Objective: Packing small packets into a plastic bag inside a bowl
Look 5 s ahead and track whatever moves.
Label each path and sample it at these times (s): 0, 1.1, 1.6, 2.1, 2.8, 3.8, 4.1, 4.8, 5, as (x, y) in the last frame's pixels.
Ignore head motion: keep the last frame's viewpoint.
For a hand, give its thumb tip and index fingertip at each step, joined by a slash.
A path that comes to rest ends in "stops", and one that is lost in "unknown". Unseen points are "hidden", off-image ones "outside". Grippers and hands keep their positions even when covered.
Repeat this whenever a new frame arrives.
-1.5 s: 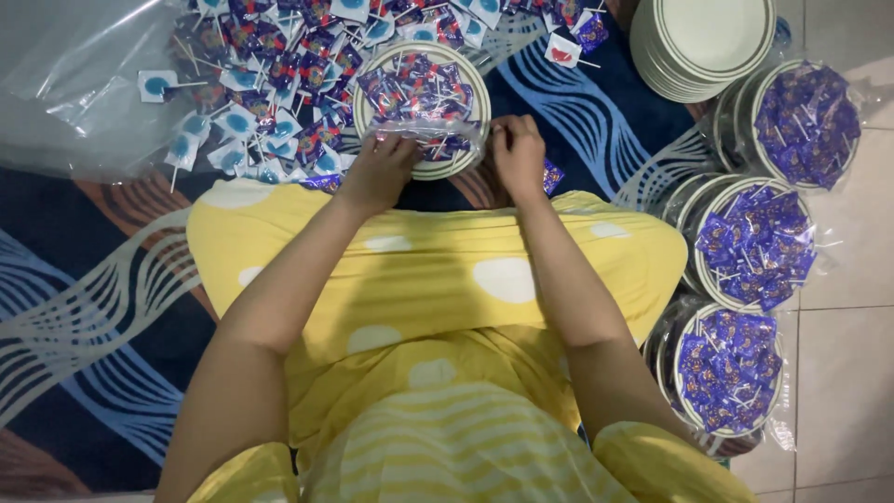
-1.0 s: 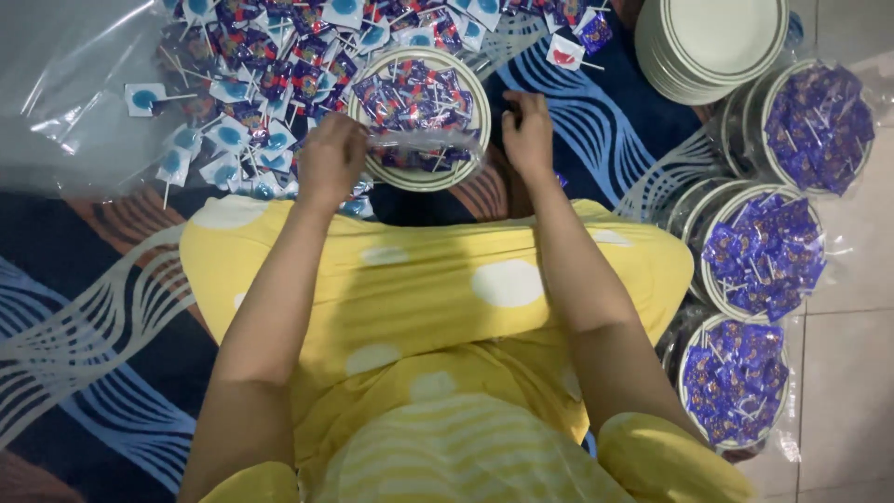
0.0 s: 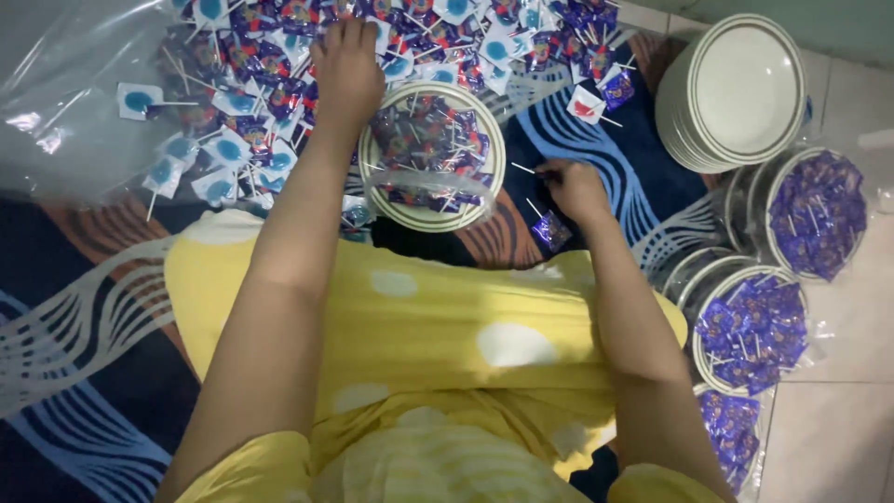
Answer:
purple and red lollipop packet: (553, 177) (462, 216) (460, 207) hidden hidden hidden hidden hidden hidden
purple and red lollipop packet: hidden (340, 183) (381, 207) hidden hidden hidden hidden hidden hidden
purple and red lollipop packet: hidden hidden hidden hidden hidden (530, 194) (512, 210) (456, 201) hidden
purple and red lollipop packet: hidden hidden hidden hidden hidden (367, 84) (340, 107) (377, 198) (390, 215)
left hand: (367, 63)/(374, 30) (339, 182)/(345, 170) (388, 229)/(388, 200) (401, 218)/(420, 197) (316, 145)/(322, 134) (369, 85)/(373, 78) (348, 115)/(337, 103) (375, 203)/(336, 162) (382, 224)/(390, 197)
right hand: (550, 179)/(542, 165) (462, 228)/(466, 203) (467, 222)/(473, 200) (506, 207)/(510, 190) (514, 125)/(509, 93) (534, 192)/(526, 186) (527, 221)/(528, 208) (452, 242)/(458, 199) (450, 240)/(464, 197)

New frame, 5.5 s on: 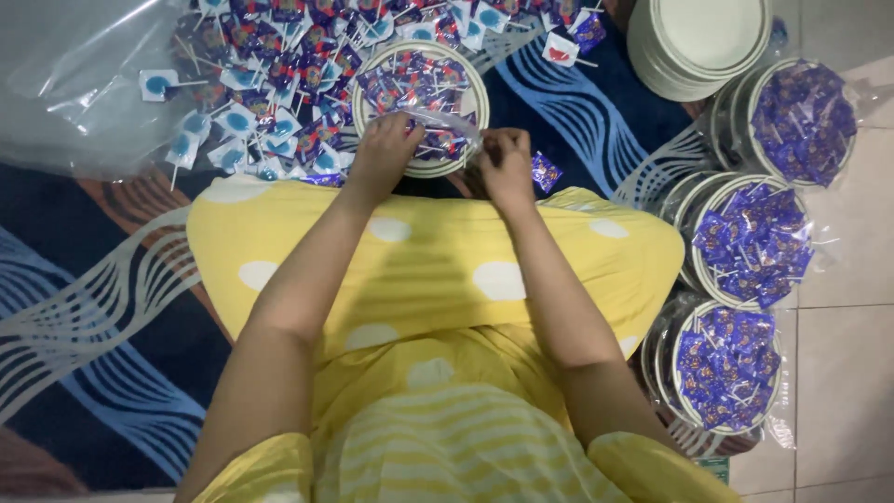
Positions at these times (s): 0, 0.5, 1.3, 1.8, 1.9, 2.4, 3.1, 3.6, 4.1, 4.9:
purple and red lollipop packet: hidden hidden hidden (502, 100) (505, 98) (447, 132) hidden hidden hidden hidden
purple and red lollipop packet: hidden hidden hidden hidden hidden (312, 113) (409, 153) hidden hidden hidden
left hand: (409, 137)/(416, 131) (406, 169)/(401, 139) (284, 82)/(286, 94) (291, 78)/(294, 55) (283, 76)/(283, 57) (317, 111)/(319, 96) (398, 175)/(408, 161) (402, 160)/(404, 157) (402, 161)/(404, 144) (304, 80)/(304, 68)
right hand: (479, 155)/(483, 137) (481, 144)/(482, 129) (484, 62)/(487, 30) (495, 100)/(497, 94) (495, 98)/(494, 92) (443, 168)/(433, 151) (441, 159)/(453, 140) (465, 147)/(464, 140) (465, 140)/(466, 134) (470, 55)/(465, 30)

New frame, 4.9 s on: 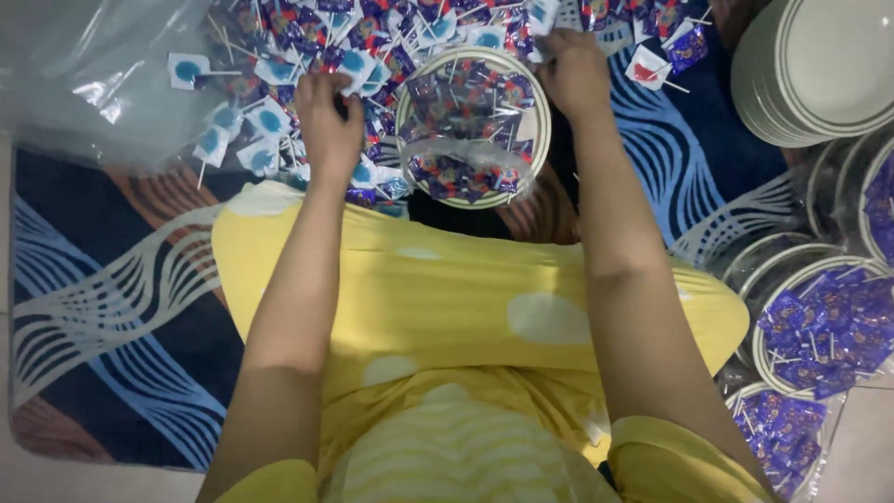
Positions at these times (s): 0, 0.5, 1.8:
purple and red lollipop packet: (546, 59) (616, 136) (479, 188)
blue lollipop in white wrapper: (538, 49) (592, 100) (602, 139)
left hand: (350, 97)/(351, 84) (347, 92)/(362, 59) (350, 106)/(345, 70)
right hand: (543, 69)/(543, 39) (599, 135)/(602, 131) (473, 194)/(493, 167)

